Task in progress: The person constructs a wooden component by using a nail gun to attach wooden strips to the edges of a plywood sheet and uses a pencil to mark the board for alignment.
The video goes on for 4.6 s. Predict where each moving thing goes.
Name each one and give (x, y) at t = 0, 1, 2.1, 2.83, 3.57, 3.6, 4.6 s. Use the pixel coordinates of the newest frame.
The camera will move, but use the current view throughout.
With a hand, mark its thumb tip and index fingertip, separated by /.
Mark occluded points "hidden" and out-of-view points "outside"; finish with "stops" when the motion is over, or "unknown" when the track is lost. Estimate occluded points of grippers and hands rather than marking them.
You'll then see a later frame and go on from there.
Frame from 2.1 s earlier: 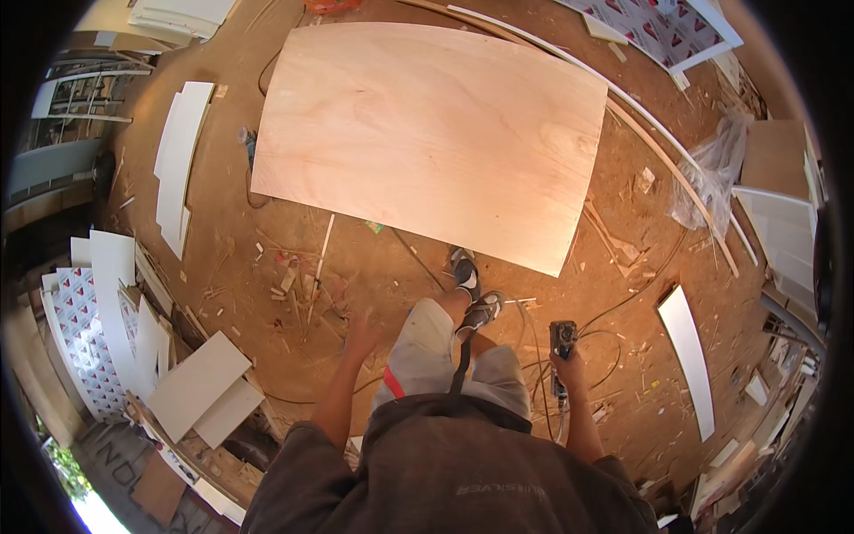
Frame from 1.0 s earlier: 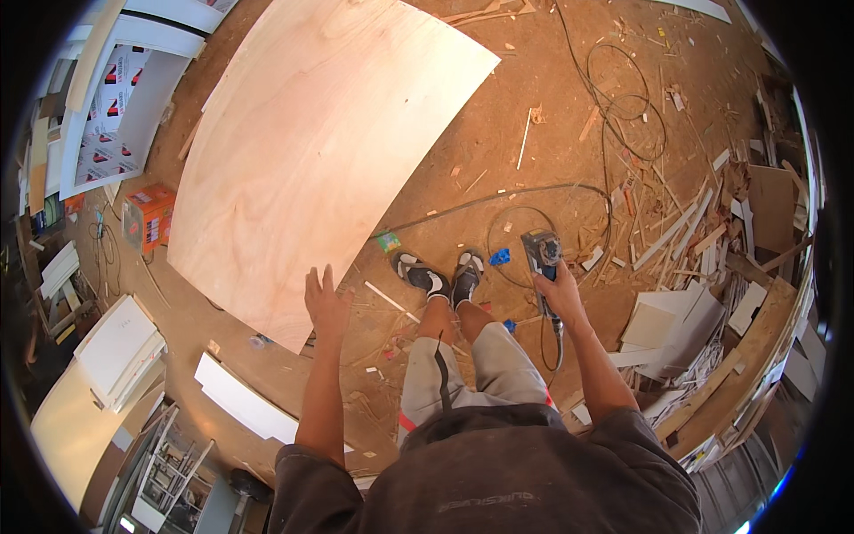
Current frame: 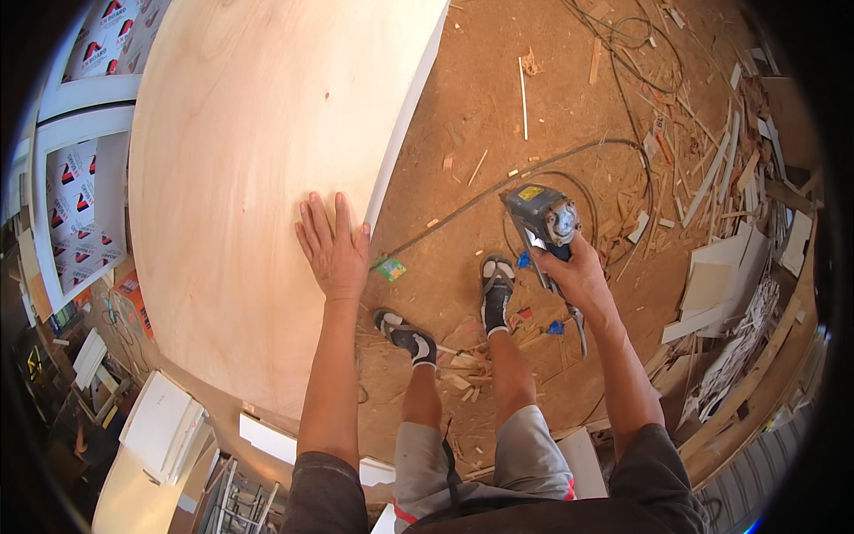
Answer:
blue-gray pneumatic nail gun: (544, 224) outside (450, 86) (422, 160) (425, 205) (425, 207) (393, 270)
left hand: (362, 225)/(337, 193) (367, 230)/(342, 197) (368, 227)/(343, 197) (370, 227)/(344, 195) (372, 226)/(345, 194) (372, 225)/(344, 194) (353, 300)/(325, 275)
right hand: (540, 250)/(548, 243) (487, 20)/(496, 9) (458, 115)/(472, 102) (430, 186)/(440, 173) (435, 241)/(431, 210) (436, 244)/(432, 212) (408, 297)/(398, 265)

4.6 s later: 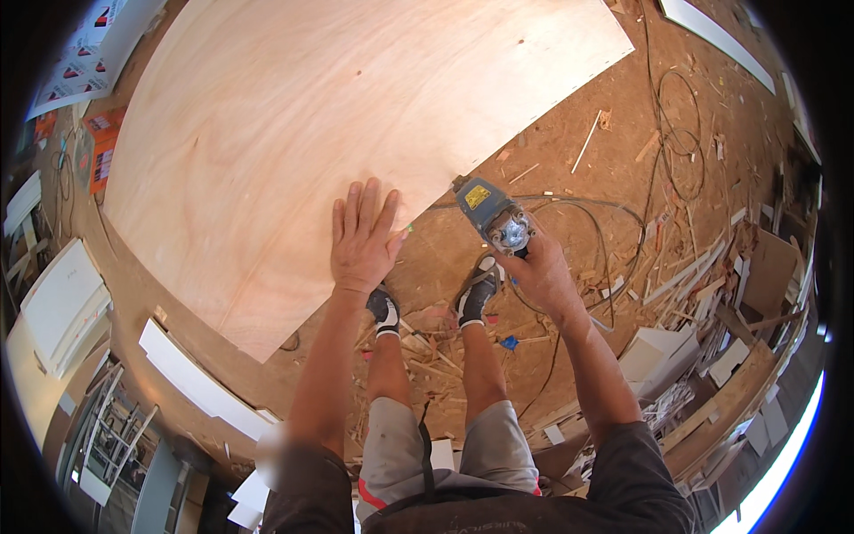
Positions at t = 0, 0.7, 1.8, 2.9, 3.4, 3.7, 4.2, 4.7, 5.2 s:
blue-gray pneumatic nail gun: (496, 219) (467, 240) (480, 335) (453, 241) (426, 261) (408, 277) (380, 301) (351, 323) (335, 339)
left hand: (402, 231)/(394, 191) (404, 228)/(395, 189) (272, 346)/(242, 326) (264, 352)/(243, 328) stops
right hand: (500, 251)/(502, 217) (469, 276)/(474, 243) (473, 358)/(479, 348) (443, 269)/(457, 245) (418, 290)/(433, 270) (401, 306)/(418, 286) (374, 327)/(390, 314) (346, 347)/(363, 335) (331, 362)/(348, 355)

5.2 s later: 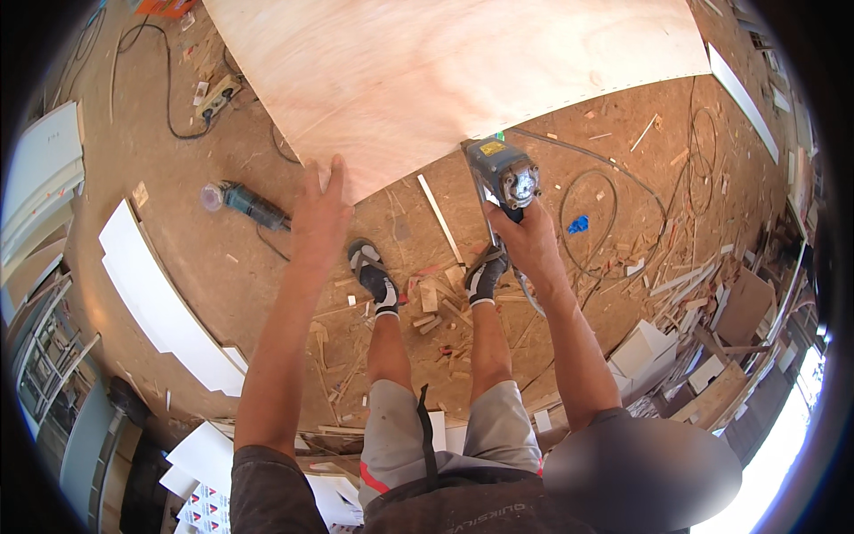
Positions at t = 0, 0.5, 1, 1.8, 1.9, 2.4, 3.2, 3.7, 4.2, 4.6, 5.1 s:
blue-gray pneumatic nail gun: (503, 176) (465, 195) (426, 215) (375, 236) (370, 238) (376, 244) (541, 381) (471, 329) (394, 314) (300, 347) (141, 291)
left hand: (344, 211)/(336, 159) (328, 197)/(337, 158) (317, 200)/(339, 159) (310, 193)/(327, 158) (308, 195)/(326, 159) (308, 196)/(327, 157) (255, 380)/(247, 358) (147, 324)/(140, 294) (53, 206)/(57, 175) (66, 104)/(81, 79) unknown
right hand: (490, 204)/(499, 207) (453, 224)/(460, 219) (416, 245)/(426, 242) (366, 264)/(376, 262) (362, 266)/(372, 265) (369, 279)/(381, 247) (528, 393)/(537, 382) (451, 346)/(459, 334) (372, 329)/(389, 314) (273, 349)/(300, 344) (122, 288)/(147, 296)

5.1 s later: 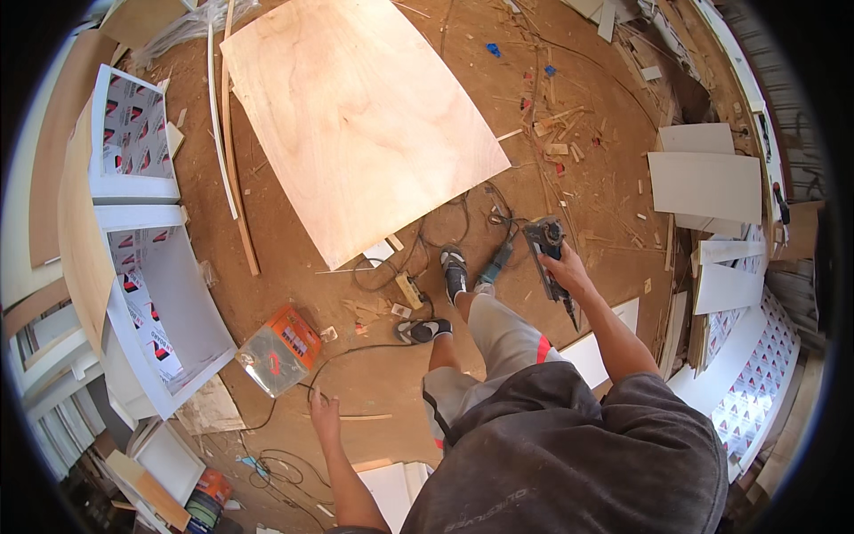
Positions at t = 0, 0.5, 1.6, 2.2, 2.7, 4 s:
blue-gray pneumatic nail gun: (544, 246) (528, 186) (505, 188) (485, 202) (469, 212) (418, 239)
left hand: (337, 398)/(318, 386) (350, 283)/(338, 251) (351, 278)/(337, 250) stops
right hand: (542, 256)/(547, 249) (523, 195)/(527, 195) (500, 198)/(505, 200) (482, 213)/(486, 214) (463, 225)/(467, 226) (411, 251)/(419, 253)

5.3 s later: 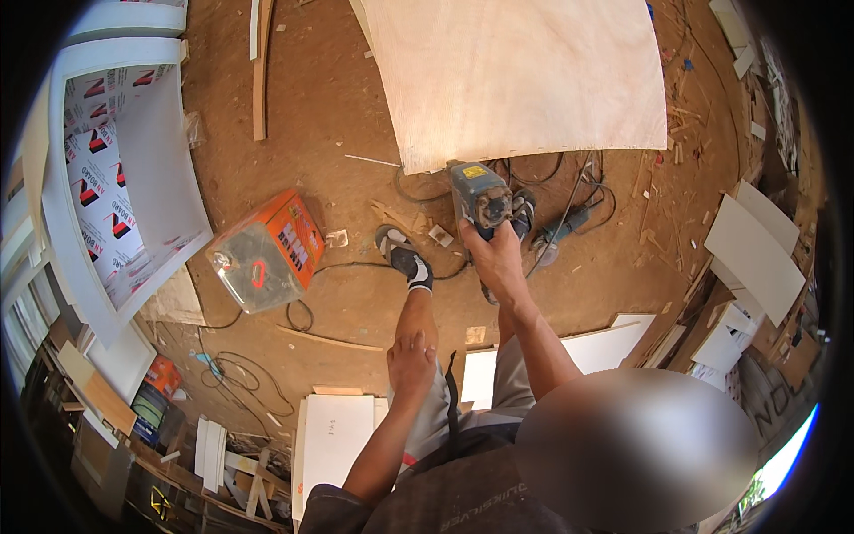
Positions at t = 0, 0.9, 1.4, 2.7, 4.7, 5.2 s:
blue-gray pneumatic nail gun: (480, 199) (445, 204) (618, 243) hidden (291, 159) (360, 165)
long dark air hose: (571, 200) (571, 200) (571, 200) (571, 200) outside outside
left hand: (431, 348)/(419, 331) (426, 346)/(415, 332) (405, 350)/(389, 331) (217, 398)/(223, 391) unknown
right hand: (467, 221)/(473, 215) (427, 231)/(435, 225) (609, 271)/(618, 242) unknown

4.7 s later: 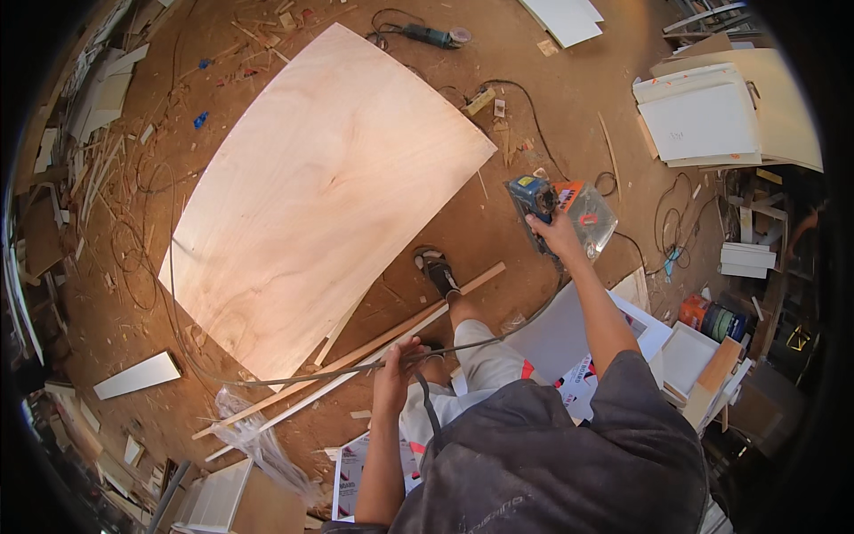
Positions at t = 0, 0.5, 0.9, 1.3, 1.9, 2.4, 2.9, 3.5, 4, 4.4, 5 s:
blue-gray pneumatic nail gun: (532, 202) (509, 176) (510, 175) (498, 186) (470, 215) (465, 224) (447, 242) (416, 273) (396, 294) (384, 303) (379, 307)
long dark air hose: (358, 368) (357, 280) (355, 277) (353, 276) (339, 321) (325, 371) (313, 393) (303, 427) (300, 443) (300, 438) (338, 324)
left hand: (394, 345)/(410, 338) (387, 266)/(391, 264) (383, 261)/(390, 258) (383, 262)/(391, 259) (362, 313)/(366, 306) (360, 370)/(362, 361) (346, 394)/(348, 385) (332, 425)/(333, 416) (325, 439)/(325, 430) (316, 432)/(317, 423) (313, 342)/(323, 340)
right hand: (530, 218)/(536, 214) (508, 186)/(515, 179) (510, 188)/(516, 183) (497, 200)/(502, 194) (470, 230)/(475, 223) (463, 238)/(469, 237) (442, 261)/(448, 257) (414, 290)/(419, 286) (394, 310)/(401, 304) (383, 321)/(389, 316) (380, 325)/(379, 315)

